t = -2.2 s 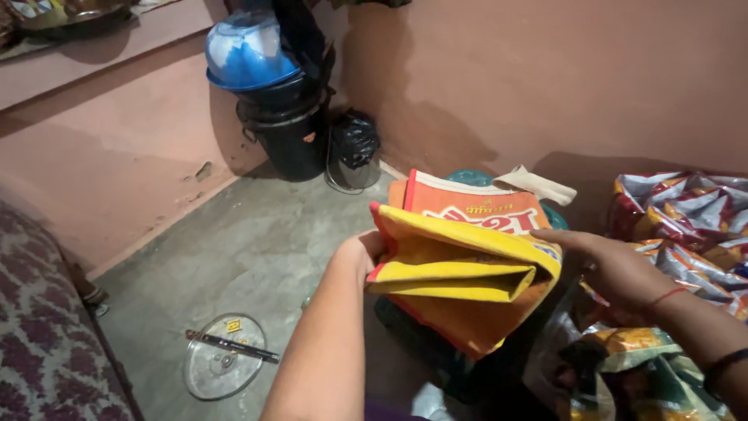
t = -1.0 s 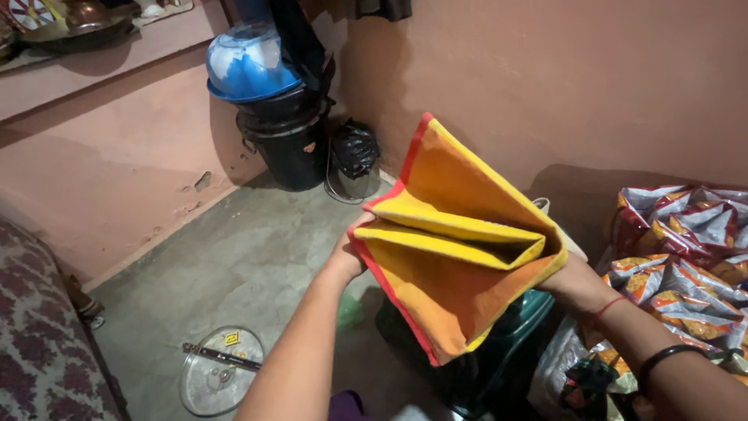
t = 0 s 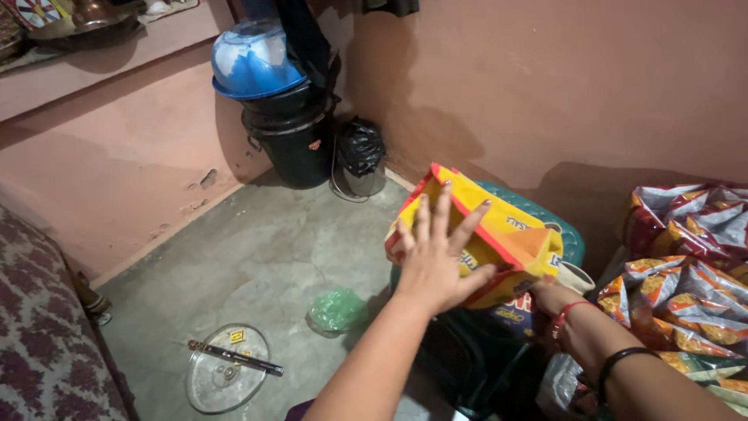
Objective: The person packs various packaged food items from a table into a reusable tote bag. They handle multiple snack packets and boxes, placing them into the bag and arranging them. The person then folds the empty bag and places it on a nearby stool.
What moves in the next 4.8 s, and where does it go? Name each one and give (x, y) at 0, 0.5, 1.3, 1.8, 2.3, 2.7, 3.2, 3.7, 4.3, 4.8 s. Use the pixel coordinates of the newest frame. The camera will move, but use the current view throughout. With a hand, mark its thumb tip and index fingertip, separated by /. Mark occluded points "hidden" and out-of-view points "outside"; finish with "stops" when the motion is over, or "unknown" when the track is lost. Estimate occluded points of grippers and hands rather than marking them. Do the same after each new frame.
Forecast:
yellow and orange tote bag: (482, 240) (480, 265) (463, 265) (464, 264) (457, 265) (460, 245) (466, 242) (486, 235) (500, 232) (500, 231)
left hand: (498, 269)/(487, 202) (475, 263)/(477, 230) (464, 271)/(468, 248) (471, 280)/(469, 249) (461, 288)/(410, 293) (449, 274)/(432, 253) (443, 238)/(435, 197) (468, 265)/(480, 232) (506, 299)/(496, 236) (508, 300)/(497, 236)
right hand: (524, 277)/(521, 288) (527, 281)/(520, 291) (478, 289)/(483, 265) (480, 293)/(484, 267) (485, 292)/(485, 268) (489, 292)/(505, 263) (479, 277)/(515, 282) (498, 275)/(509, 284) (541, 296)/(551, 306) (525, 300)/(556, 296)

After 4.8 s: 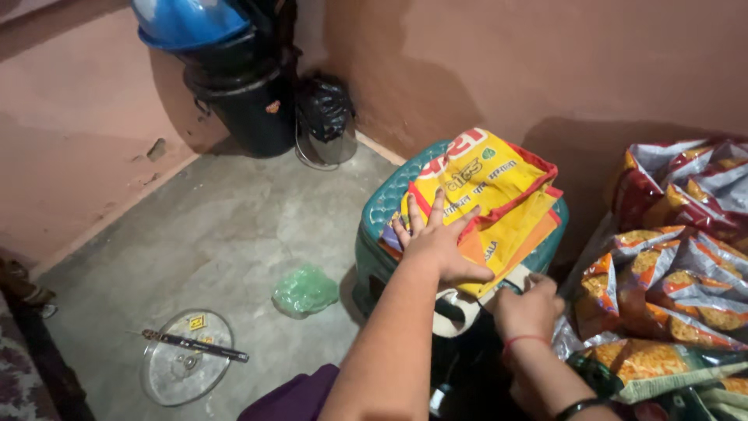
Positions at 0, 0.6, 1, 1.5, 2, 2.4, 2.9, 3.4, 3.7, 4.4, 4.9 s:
yellow and orange tote bag: (482, 205) (481, 204) (480, 202) (490, 203) (494, 205) (494, 199) (490, 194) (482, 192) (487, 184) (498, 181) (476, 186)
left hand: (490, 286)/(478, 211) (405, 243)/(377, 230) (391, 260)/(406, 279) (396, 256)/(394, 283) (402, 241)/(425, 265) (447, 234)/(385, 240) (454, 240)/(384, 231) (428, 205)/(375, 209) (440, 202)/(382, 205) (478, 196)/(404, 195) (537, 219)/(508, 202)
right hand: (508, 281)/(540, 274) (450, 283)/(470, 233) (452, 286)/(466, 234) (448, 288)/(471, 243) (462, 283)/(478, 243) (476, 280)/(485, 238) (481, 281)/(482, 235) (502, 259)/(487, 224) (507, 257)/(494, 218) (540, 247)/(538, 193) (607, 243)/(621, 188)

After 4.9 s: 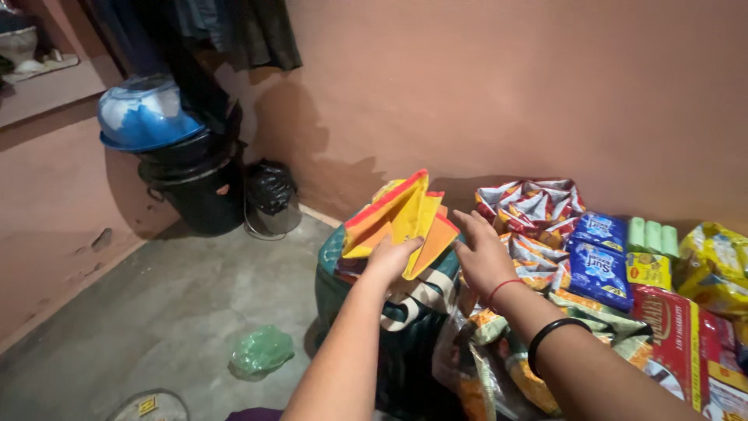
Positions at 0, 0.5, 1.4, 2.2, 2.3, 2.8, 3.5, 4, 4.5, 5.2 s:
yellow and orange tote bag: (397, 228) (380, 224) stops
left hand: (421, 237)/(409, 231) (523, 230)/(519, 212) outside outside outside outside outside outside outside outside
right hand: (456, 243)/(458, 211) (538, 231)/(538, 205) outside outside outside outside outside outside outside outside

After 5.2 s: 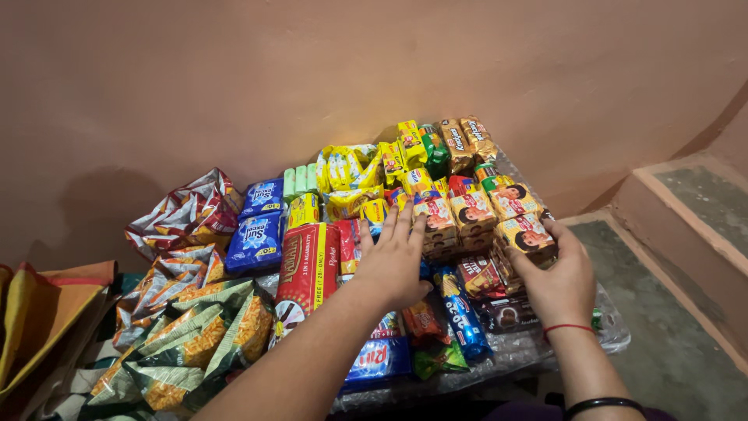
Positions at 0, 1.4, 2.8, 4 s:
left hand: (426, 292)/(419, 213) (427, 296)/(425, 219) (432, 300)/(425, 226) (428, 301)/(428, 227)

